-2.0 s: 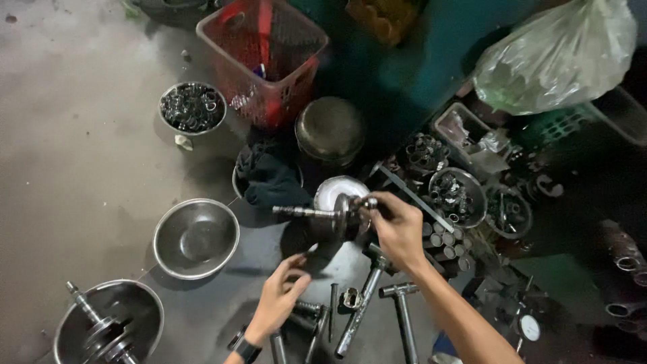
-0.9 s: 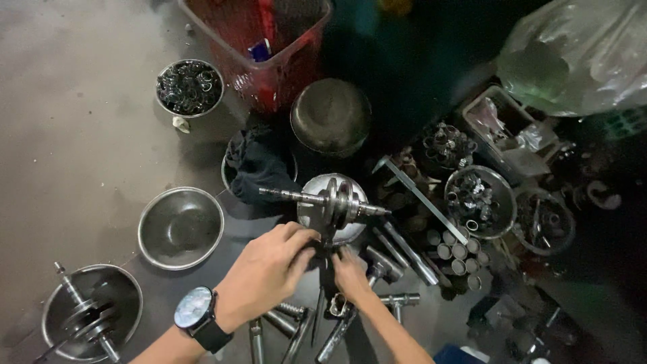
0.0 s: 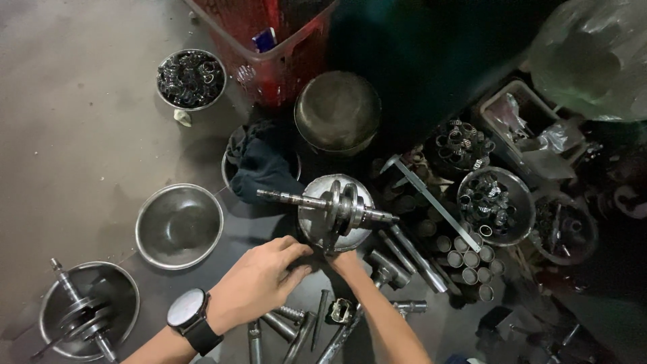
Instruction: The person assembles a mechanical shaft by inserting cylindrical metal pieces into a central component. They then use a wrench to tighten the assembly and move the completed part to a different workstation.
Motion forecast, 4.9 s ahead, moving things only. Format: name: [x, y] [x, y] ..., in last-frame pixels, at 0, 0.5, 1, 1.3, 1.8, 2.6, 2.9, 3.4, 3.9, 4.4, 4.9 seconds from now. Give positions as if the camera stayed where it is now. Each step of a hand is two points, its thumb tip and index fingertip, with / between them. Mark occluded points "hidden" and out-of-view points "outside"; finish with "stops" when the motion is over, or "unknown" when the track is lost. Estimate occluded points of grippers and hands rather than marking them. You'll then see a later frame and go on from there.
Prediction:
steel crankshaft with connecting rod: [342, 208] [340, 209] [341, 210] [340, 215] [344, 220] [344, 221] [344, 220] [344, 219] [341, 206] [342, 210] [341, 215]
short steel piston pin: hidden hidden [354, 270] [363, 291] [358, 304] [358, 313] [352, 310] [354, 314] [351, 289] [377, 255] [359, 214]
left hand: [306, 273]/[309, 255] [309, 277]/[312, 259] [316, 274]/[319, 264] [340, 305]/[349, 279] [344, 311]/[352, 297] [348, 329]/[354, 309] [348, 320]/[350, 308] [346, 321]/[350, 307] [320, 274]/[324, 258] [340, 255]/[343, 227] [342, 223]/[345, 204]
right hand: [324, 243]/[322, 225] [314, 242]/[315, 231] [355, 277]/[359, 274] [369, 302]/[374, 287] [361, 316]/[370, 299] [357, 320]/[368, 305] [350, 322]/[355, 303] [354, 318]/[364, 307] [357, 294]/[355, 285] [381, 265]/[383, 254] [372, 221]/[372, 212]

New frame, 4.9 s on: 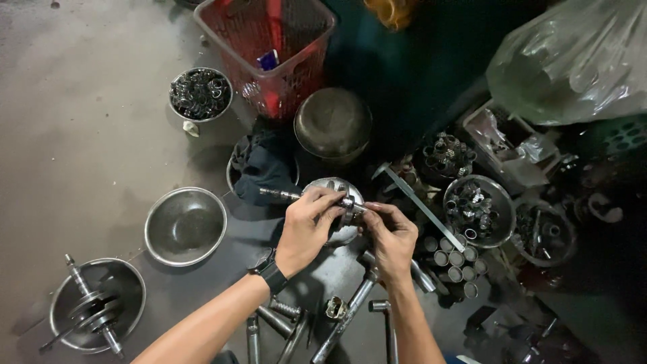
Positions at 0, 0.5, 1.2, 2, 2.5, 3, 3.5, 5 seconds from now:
right hand: [368, 213]/[367, 205] [366, 208]/[365, 200] [364, 207]/[364, 199] [357, 207]/[355, 204] [362, 207]/[362, 199] stops

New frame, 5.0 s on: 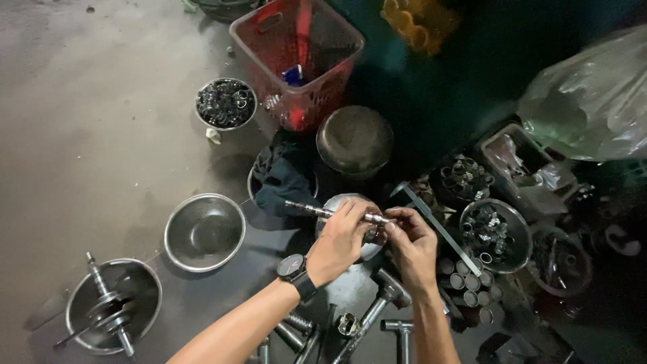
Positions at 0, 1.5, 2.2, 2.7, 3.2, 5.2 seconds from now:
steel crankshaft with connecting rod: [362, 222] [362, 224] [362, 224] [362, 224] [364, 227] [205, 228]
short steel piston pin: [377, 218] [256, 218] [231, 232] [213, 242] [213, 242] hidden
left hand: [367, 226]/[375, 212] [254, 226]/[250, 219] [233, 233]/[225, 220] [299, 271]/[301, 259] [328, 276]/[330, 264] [218, 354]/[221, 351]
right hand: [389, 223]/[388, 215] [336, 312]/[335, 301] [351, 343]/[350, 314] [344, 282]/[347, 275] [366, 268]/[375, 249] [174, 252]/[176, 246]

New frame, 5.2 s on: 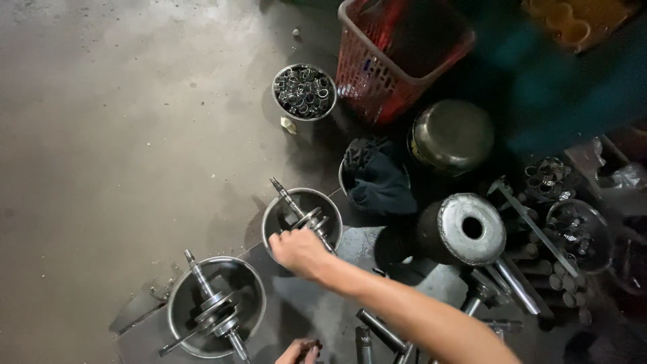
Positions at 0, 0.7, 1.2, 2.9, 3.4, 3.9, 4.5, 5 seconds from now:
small metal piston: [441, 321] [441, 321] [436, 320] hidden hidden outside hidden hidden
thin dark metal punch: [414, 327] [414, 327] [414, 327] [610, 229] hidden hidden hidden hidden
left hand: [311, 345]/[312, 342] [332, 321]/[333, 317] [373, 323]/[373, 318] unknown
right hand: [283, 246]/[284, 240] [439, 305]/[436, 291] [440, 331]/[440, 306] [612, 238]/[612, 247] [628, 338]/[611, 322] unknown

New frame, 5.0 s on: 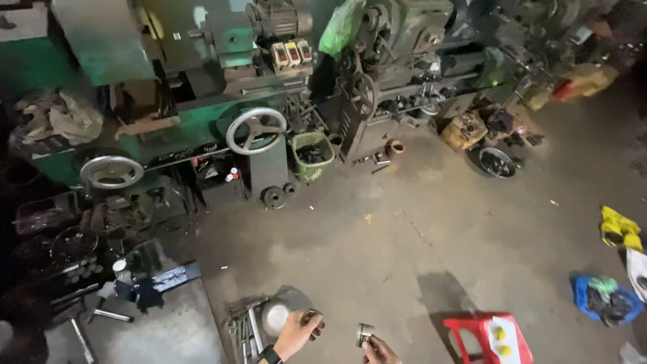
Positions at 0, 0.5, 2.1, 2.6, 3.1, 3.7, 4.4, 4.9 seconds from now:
small metal piston: [365, 335] [388, 238] hidden hidden hidden hidden hidden hidden
left hand: [317, 317]/[318, 321] [350, 214]/[353, 214] unknown
right hand: [366, 342]/[369, 335] [393, 241]/[393, 236] [224, 97]/[228, 106] [324, 197]/[326, 199] [339, 269]/[341, 271] outside unknown

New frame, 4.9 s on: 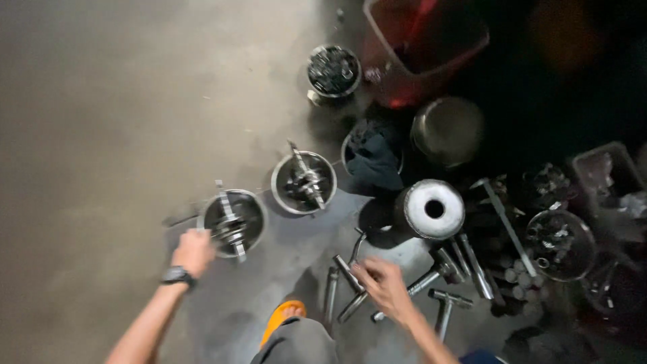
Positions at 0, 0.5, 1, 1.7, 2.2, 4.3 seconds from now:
steel crankshaft with connecting rod: [231, 226] [208, 247] [312, 218] [405, 200] [404, 202] [396, 192]
large steel hammer: [425, 281] [425, 281] [425, 281] [401, 266] [370, 276] [358, 283]
left hand: [208, 247]/[206, 237] [179, 259]/[171, 260] [304, 208]/[283, 212] [397, 195]/[382, 194] [402, 212]/[386, 217] [373, 185]/[378, 177]
right hand: [356, 270]/[360, 272] [346, 296]/[345, 287] [377, 307]/[378, 294] [380, 271]/[392, 274] [356, 300]/[369, 290] outside

